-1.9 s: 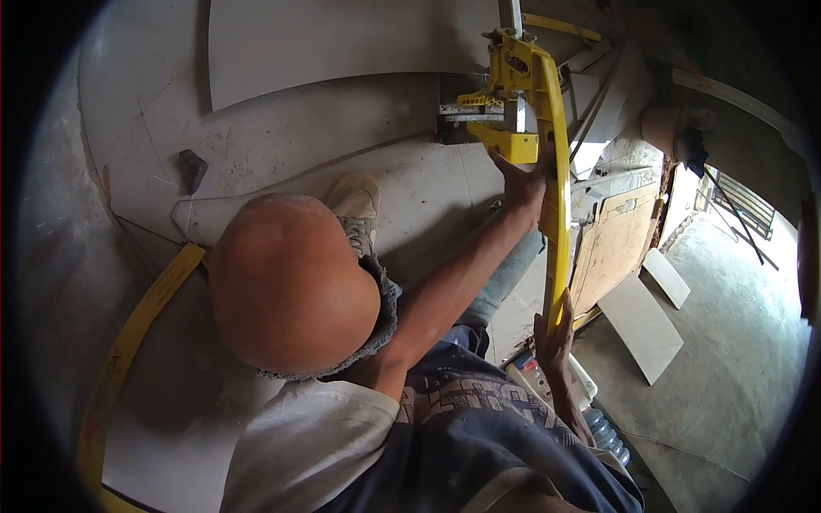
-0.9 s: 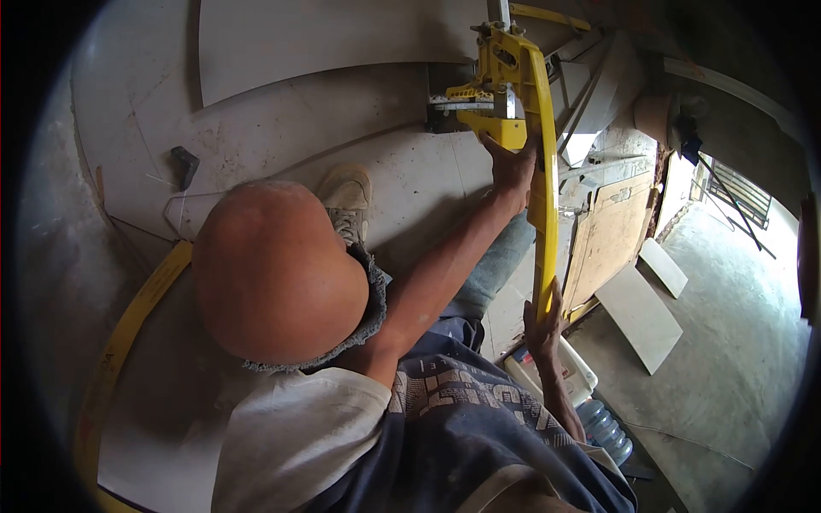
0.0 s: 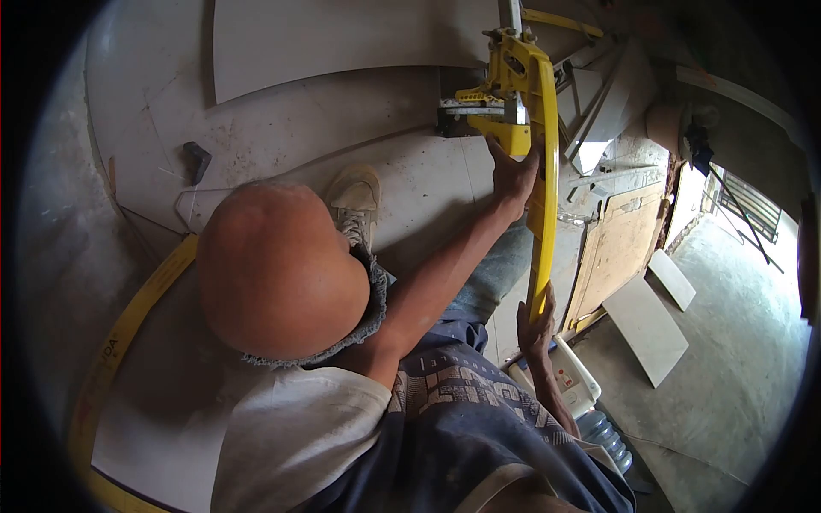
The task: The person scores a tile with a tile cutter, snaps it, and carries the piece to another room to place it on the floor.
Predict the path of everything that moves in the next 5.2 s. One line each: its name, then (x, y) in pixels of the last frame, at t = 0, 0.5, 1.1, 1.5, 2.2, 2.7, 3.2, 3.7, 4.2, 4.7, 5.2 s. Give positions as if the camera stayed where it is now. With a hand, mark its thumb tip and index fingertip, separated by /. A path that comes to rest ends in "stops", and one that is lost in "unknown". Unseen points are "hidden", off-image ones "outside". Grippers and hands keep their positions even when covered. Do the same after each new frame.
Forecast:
manual tile cutter with yellow lever: (540, 92) (538, 93) (508, 80) (501, 88) (495, 54) (508, 27) outside outside outside outside outside
left hand: (541, 143)/(491, 135) (527, 141)/(482, 130) outside outside outside unknown
right hand: (523, 308)/(550, 283) (523, 305)/(548, 283) (537, 302)/(541, 285) (530, 299)/(538, 282) (536, 250)/(544, 231) (549, 202)/(552, 189) (556, 149)/(557, 140) (561, 86)/(561, 86) (560, 17)/(562, 27) outside outside

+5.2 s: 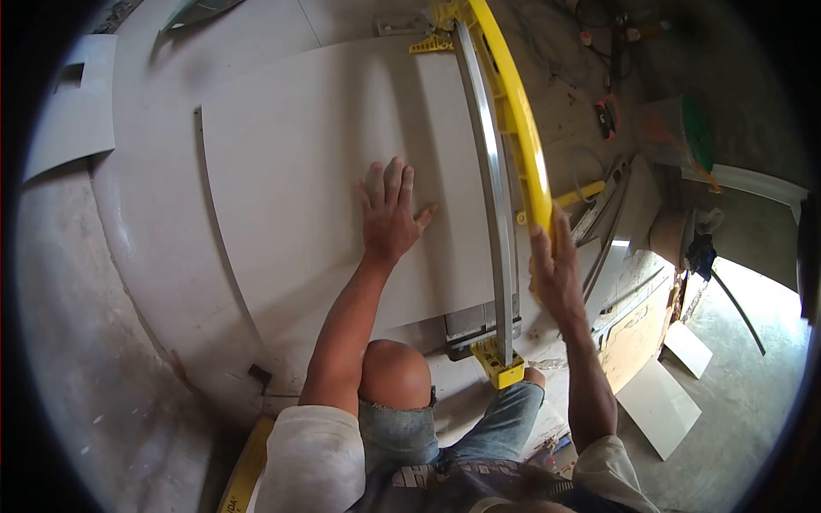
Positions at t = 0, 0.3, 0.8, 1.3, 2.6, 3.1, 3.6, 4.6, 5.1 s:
manual tile cutter with yellow lever: (516, 100) (552, 119) (558, 123) (565, 95) (558, 97) (565, 114) (579, 168) stops
left hand: (430, 208)/(407, 167) (433, 209)/(411, 170) (442, 81)/(442, 50) (440, 69)/(427, 45) (475, 199)/(468, 147) (478, 207)/(467, 148) (475, 207)/(464, 148) (445, 173)/(435, 139) (469, 181)/(456, 163)
right hand: (537, 227)/(544, 207) (585, 203)/(580, 176) (587, 192)/(582, 170) (616, 174)/(603, 155) (594, 229)/(597, 165) (588, 222)/(588, 170) (505, 304)/(527, 275) (540, 256)/(553, 244) (534, 237)/(536, 236)

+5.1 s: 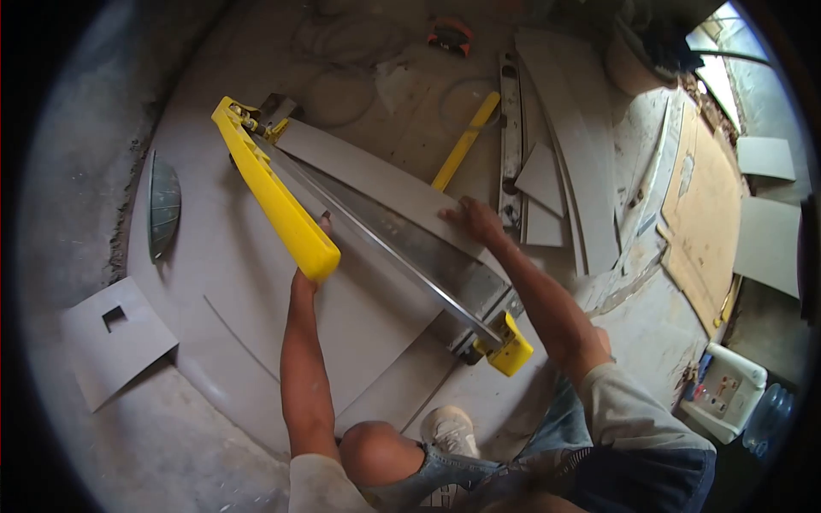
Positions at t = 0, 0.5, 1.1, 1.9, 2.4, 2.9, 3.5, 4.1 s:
manual tile cutter with yellow lever: (272, 192) (252, 185) (247, 181) (252, 176) (252, 176) (252, 176) (242, 173) (245, 158)
narrow light-gray tile strip: (382, 183) (402, 197) (598, 170) (578, 145) stops
left hand: (330, 230)/(330, 219) (269, 248)/(288, 204) (272, 254)/(300, 222) (186, 368)/(193, 296) outside/(156, 459) (320, 476)/(319, 453) (317, 431)/(316, 426) (324, 406)/(329, 405)
right hand: (441, 213)/(461, 204) (462, 228)/(479, 224) (623, 243)/(625, 249) (576, 316)/(588, 288) (562, 366)/(566, 345) (482, 427)/(479, 412) (282, 282)/(278, 245) (261, 265)/(269, 230)

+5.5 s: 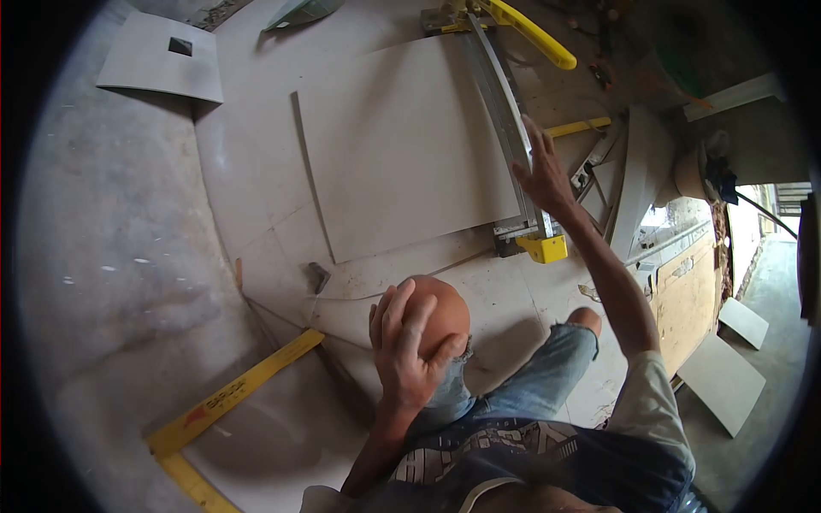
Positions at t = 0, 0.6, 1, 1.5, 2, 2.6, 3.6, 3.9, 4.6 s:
left hand: (463, 338)/(433, 299) (452, 469)/(429, 433) outside outside unknown
right hand: (515, 165)/(527, 116) (604, 464)/(625, 405) outside/(616, 508) outside/(667, 473) outside/(664, 498) outside (64, 351)/(88, 360) (50, 317)/(72, 325) (54, 216)/(67, 223)

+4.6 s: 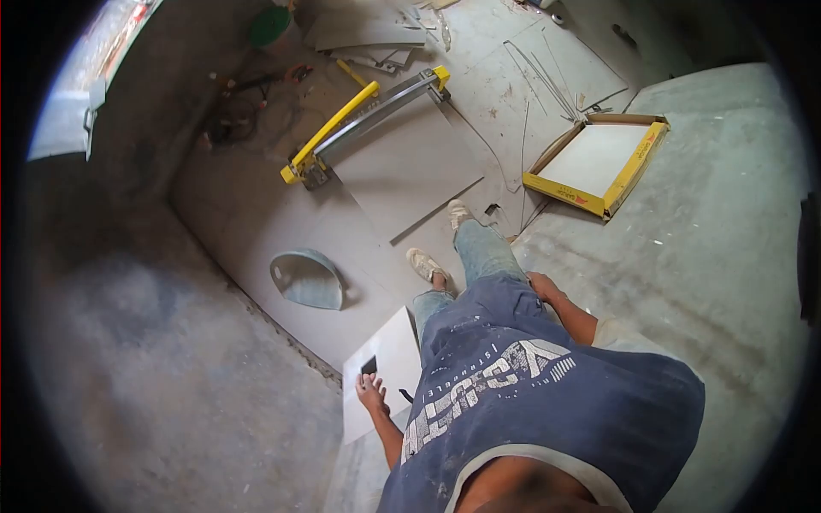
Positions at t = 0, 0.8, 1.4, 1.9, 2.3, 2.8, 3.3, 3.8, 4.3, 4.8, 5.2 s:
large light-gray floor tile: (408, 171) (408, 171) (408, 171) (408, 171) (405, 169) (406, 169) (405, 174) (465, 144) (509, 77) (561, 54) (601, 33)
left hand: (366, 375)/(359, 374) (356, 310)/(348, 308) (296, 238)/(295, 241) (354, 215)/(357, 222) (362, 204)/(365, 213) (358, 203)/(365, 214) (326, 193)/(325, 213) (373, 206)/(371, 235) (416, 27)/(398, 37) outside outside
right hand: (525, 289)/(524, 279) (516, 239)/(517, 230) (481, 175)/(478, 169) (458, 134)/(465, 133) (446, 135)/(458, 131) (447, 130)/(459, 137) (452, 131)/(469, 132) (513, 85)/(520, 81) (597, 97)/(601, 107) (626, 100)/(625, 108) (651, 87)/(651, 97)

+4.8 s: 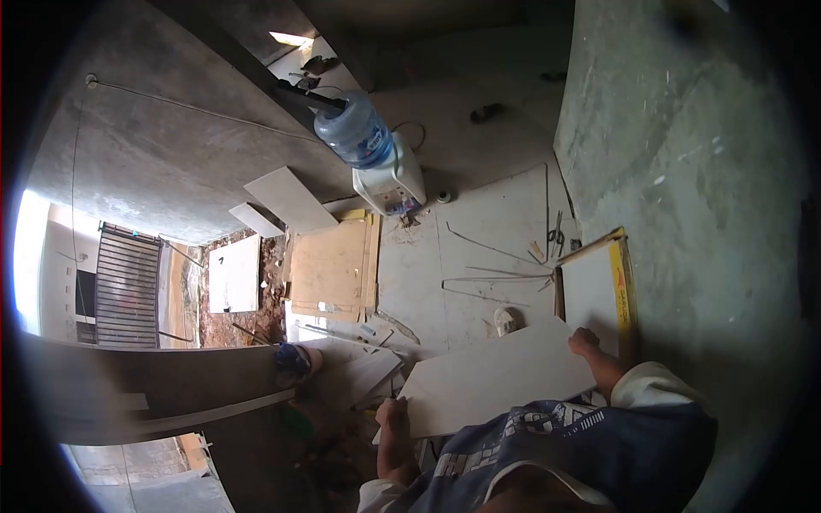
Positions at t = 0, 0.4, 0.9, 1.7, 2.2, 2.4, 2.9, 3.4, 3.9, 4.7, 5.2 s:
large light-gray floor tile: (494, 374) (495, 282) (472, 157) (437, 69) (388, 54) (373, 58) (335, 68) (304, 81) (269, 87) (227, 125) (210, 141)
left hand: (404, 398)/(395, 405) (401, 272)/(392, 283) (409, 130)/(408, 133) (384, 76)/(380, 83) (344, 68)/(342, 76) (334, 73)/(332, 81) (313, 92)/(315, 100) (279, 101)/(279, 108) (252, 106)/(253, 113) (208, 149)/(208, 155) (200, 163)/(201, 167)
right hand: (572, 339)/(577, 340) (578, 267)/(587, 272) (562, 181)/(568, 183) (492, 47)/(500, 48) (428, 25)/(436, 26) (406, 29)/(413, 29) (343, 43)/(347, 42) (315, 59)/(320, 59) (276, 67)/(280, 65) (236, 101)/(241, 98) (211, 122)/(214, 120)

